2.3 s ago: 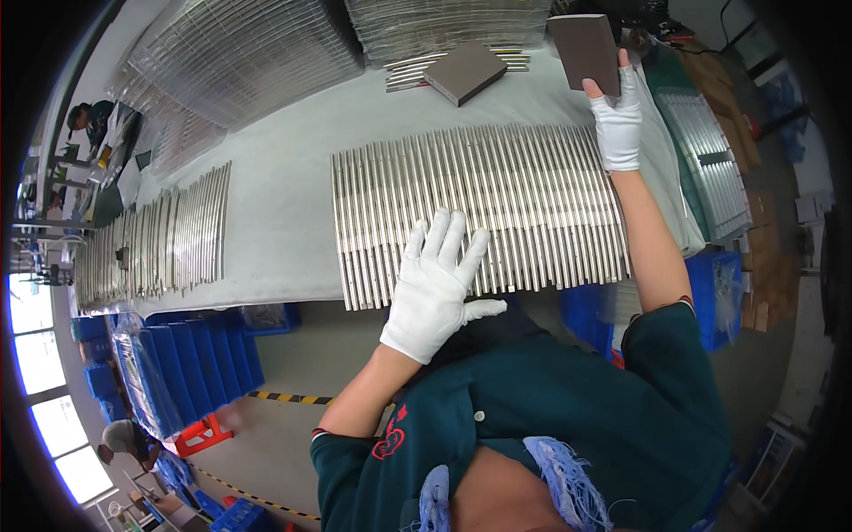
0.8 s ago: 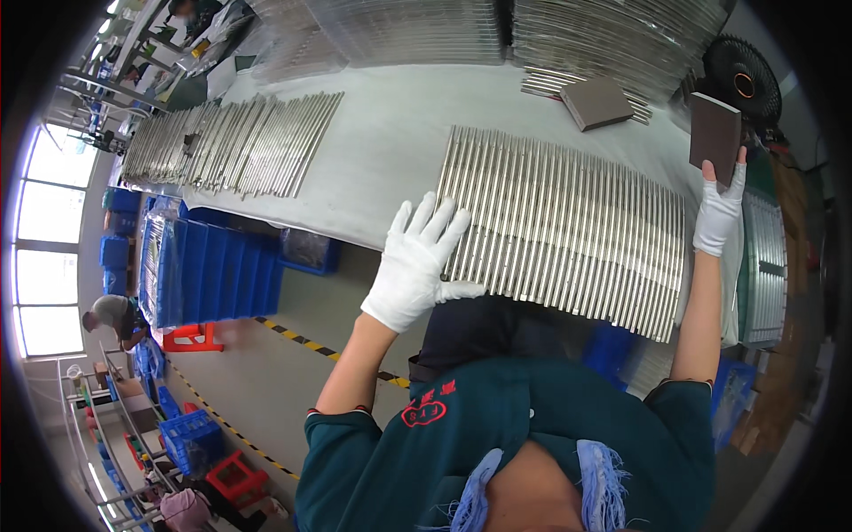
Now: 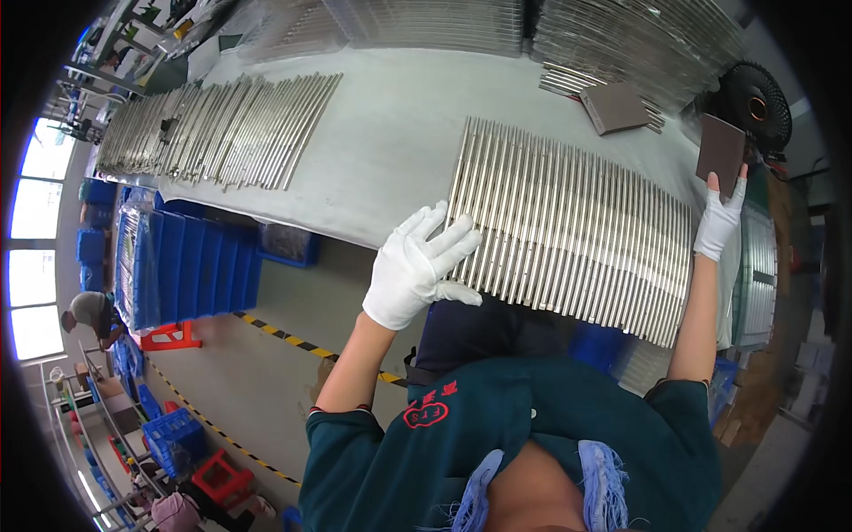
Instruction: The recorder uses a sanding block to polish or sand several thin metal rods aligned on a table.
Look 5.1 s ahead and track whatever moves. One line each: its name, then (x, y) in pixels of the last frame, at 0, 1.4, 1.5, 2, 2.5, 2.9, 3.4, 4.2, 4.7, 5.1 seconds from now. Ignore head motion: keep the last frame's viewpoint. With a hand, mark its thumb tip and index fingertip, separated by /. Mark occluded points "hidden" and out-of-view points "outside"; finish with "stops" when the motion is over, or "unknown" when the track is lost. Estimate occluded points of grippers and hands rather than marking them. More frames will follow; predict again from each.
brown sanding block: (720, 153) (722, 156) (721, 155) (719, 153) (716, 152) (713, 149) (710, 149) (706, 139) stops
row of thin metal rods: (575, 223) (569, 219) (570, 219) (572, 226) (575, 230) (573, 233) (563, 233) (560, 233) (570, 236) (541, 223)
left hand: (472, 304)/(473, 231) (499, 322)/(515, 241) (489, 319)/(503, 237) (476, 319)/(481, 234) (462, 313)/(461, 235) (525, 345)/(555, 266) (480, 322)/(496, 248) (482, 325)/(494, 246) (560, 350)/(601, 284) (514, 342)/(542, 261)
right hand: (712, 171)/(741, 163) (713, 173)/(741, 165) (713, 173)/(740, 165) (713, 170)/(741, 164) (709, 169)/(736, 161) (706, 165)/(734, 156) (704, 167)/(733, 157) (697, 164)/(728, 152) stops

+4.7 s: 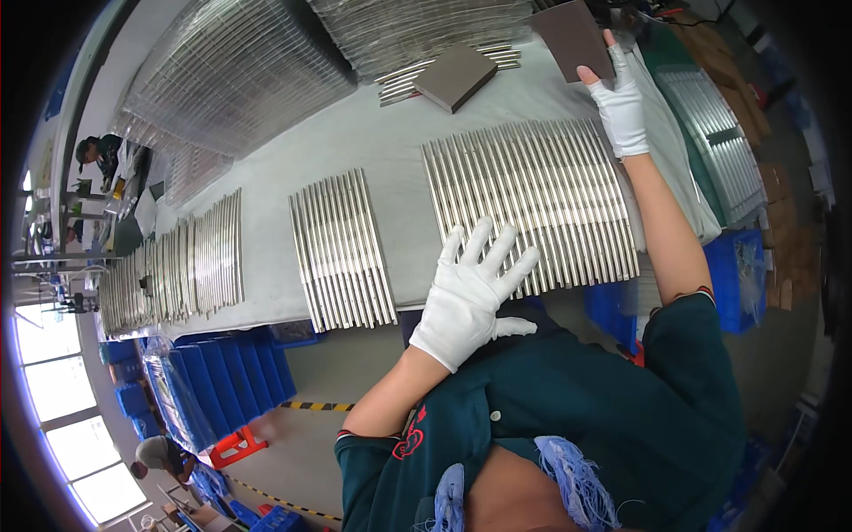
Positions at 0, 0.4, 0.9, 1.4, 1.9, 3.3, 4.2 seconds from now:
row of thin metal rods: (479, 219) (446, 224) (461, 223) (456, 216) (477, 220) (472, 216) (452, 221)
left hand: (527, 328)/(532, 248) (477, 340)/(461, 259) (524, 338)/(530, 253) (500, 335)/(495, 251) (560, 330)/(581, 246) (559, 329)/(584, 247) (603, 326)/(643, 267)
right hand: (579, 69)/(605, 34) (581, 68)/(603, 32) (582, 67)/(604, 33) (567, 72)/(593, 33) (570, 68)/(597, 31) (592, 55)/(608, 33) (588, 55)/(598, 32)

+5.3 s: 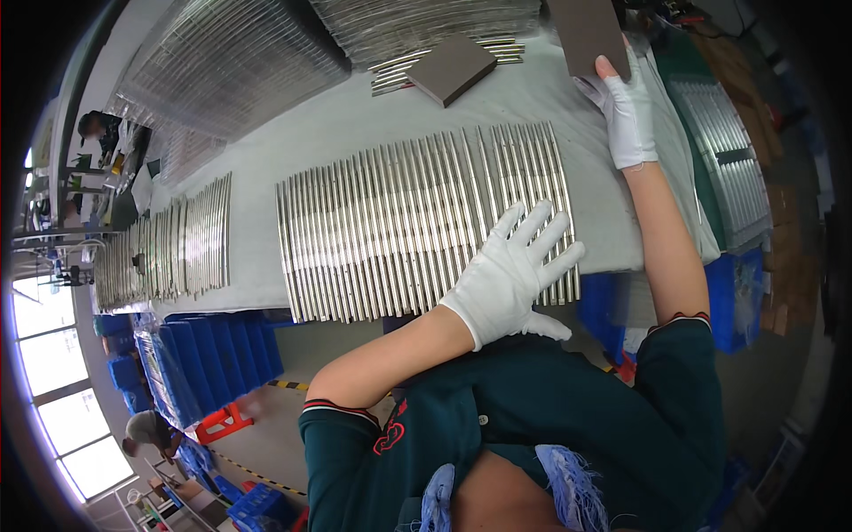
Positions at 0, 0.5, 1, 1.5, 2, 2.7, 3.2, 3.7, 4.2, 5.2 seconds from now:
brown sanding block: (588, 35) (577, 37) (534, 66) (513, 134) (515, 172) (551, 24) (560, 24) (567, 22) (558, 19) (559, 21)
row of thin metal rods: (426, 223) (425, 221) (422, 222) (422, 223) (417, 227) (422, 225) (415, 222) (434, 213) (453, 217) (461, 218)
left hand: (561, 337)/(577, 242) (499, 305)/(503, 244) (488, 296)/(500, 245) (511, 314)/(507, 264) (518, 314)/(505, 266) (505, 315)/(505, 257) (513, 309)/(505, 251) (305, 222)/(284, 213) (346, 218)/(309, 204) (524, 318)/(522, 241)
right hand: (598, 57)/(608, 34) (589, 62)/(604, 37) (544, 93)/(564, 43) (539, 161)/(520, 103) (549, 189)/(508, 142) (558, 48)/(581, 9) (565, 46)/(591, 13) stops

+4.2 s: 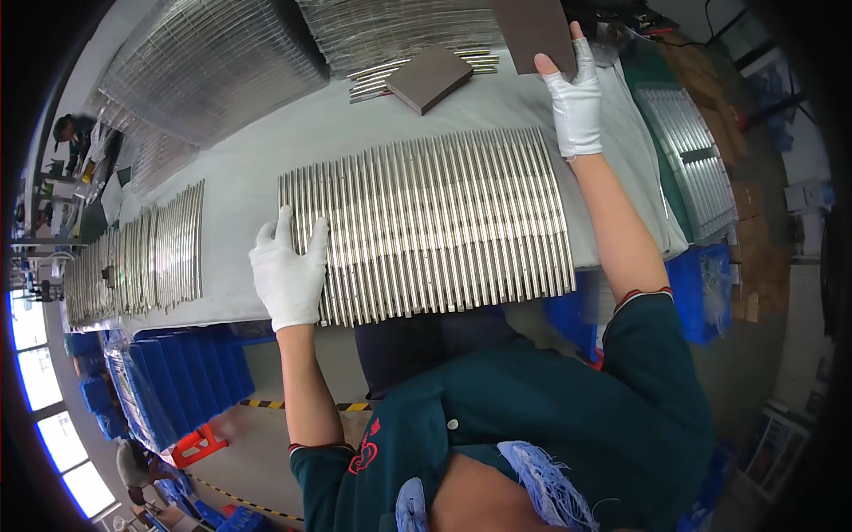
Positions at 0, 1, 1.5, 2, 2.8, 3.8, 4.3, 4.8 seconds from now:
brown sanding block: (535, 32) (536, 33) (501, 45) (483, 78) (506, 178) (490, 183) (433, 111) (448, 90)
row of thin metal rods: (426, 223) (439, 220) stops
left hand: (322, 223)/(284, 211) (503, 317)/(498, 242) (492, 296)/(501, 238) (508, 308)/(511, 262) (511, 312)/(509, 269) (510, 311)/(510, 267) (507, 314)/(512, 259) (510, 295)/(524, 253)
right hand: (538, 56)/(572, 28) (535, 59)/(572, 26) (517, 68)/(545, 27) (503, 107)/(501, 51) (537, 193)/(503, 153) (534, 192)/(492, 155) (458, 127)/(440, 76) (470, 110)/(458, 57)

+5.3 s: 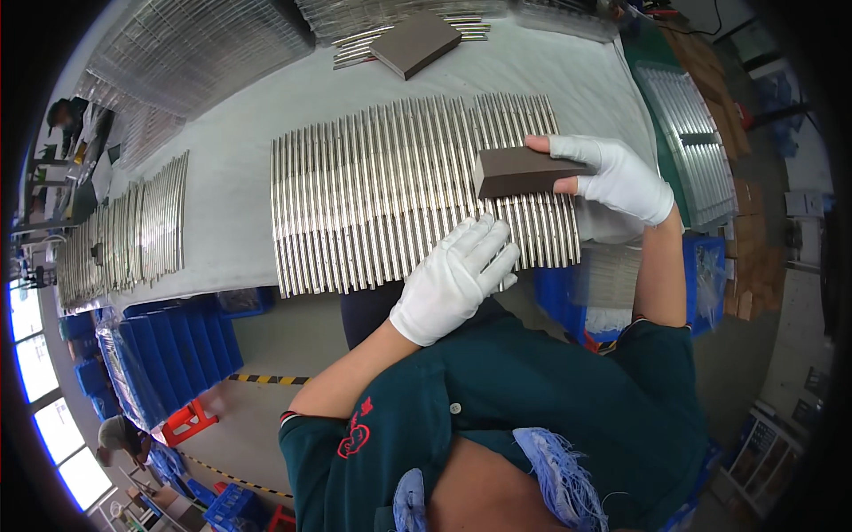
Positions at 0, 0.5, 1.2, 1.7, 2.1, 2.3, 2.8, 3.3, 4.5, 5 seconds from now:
brown sanding block: (526, 172) (481, 169) (517, 6) (511, 9) (532, 10) (532, 12) (394, 92) (346, 149) (294, 182) (312, 168)
row of thin metal rods: (423, 192) (421, 194) (414, 189) (413, 188) (412, 187) (419, 184) (403, 187) (377, 193) (358, 204) (357, 206)
left hand: (506, 282)/(512, 246) (506, 281)/(510, 246) (513, 281)/(521, 247) (408, 295)/(363, 217) (377, 285)/(323, 210) (357, 292)/(306, 223) (316, 276)/(313, 244) (348, 305)/(328, 261) (352, 301)/(332, 273) (355, 305)/(334, 273)
right hand: (554, 191)/(525, 134) (513, 180)/(486, 126) (528, 25)/(542, 5) (516, 36)/outside (531, 33)/(569, 1) (534, 36)/(569, 3) (425, 120)/(409, 58) (384, 167)/(342, 118) (337, 178)/(279, 161) (353, 169)/(297, 143)

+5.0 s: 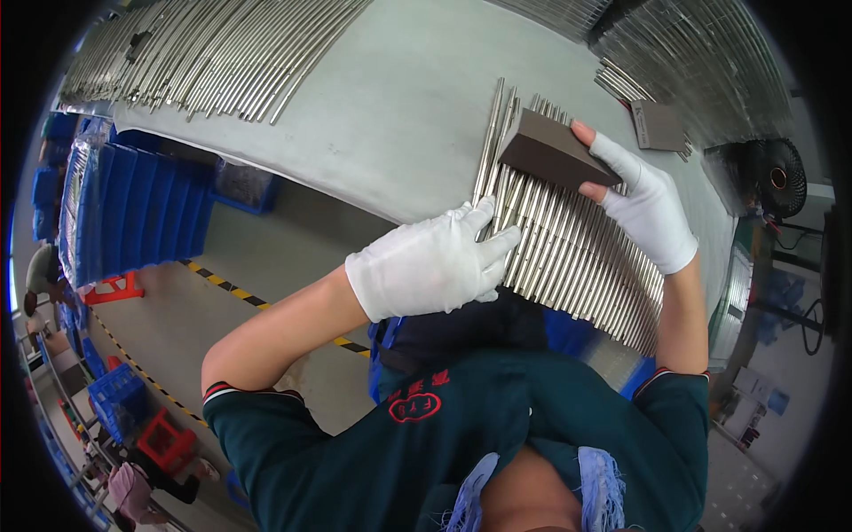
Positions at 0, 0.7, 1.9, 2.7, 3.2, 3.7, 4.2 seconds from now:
brown sanding block: (554, 153) (548, 154) (543, 147) (728, 176) (713, 176) (729, 188) (737, 211)
row of thin metal rods: (578, 225) (577, 223) (576, 221) (575, 216) (575, 222) (575, 214) (579, 197)
left hand: (478, 298)/(480, 255) (475, 299)/(478, 257) (476, 293)/(479, 253) (456, 289)/(482, 241) (460, 299)/(480, 187) (457, 255)/(459, 207) (394, 300)/(362, 276)
right hand: (583, 187)/(573, 126) (576, 185)/(565, 123) (572, 171)/(551, 113) (720, 191)/(743, 186) (707, 193)/(733, 190) (716, 196)/(740, 203) (724, 220)/(750, 229)

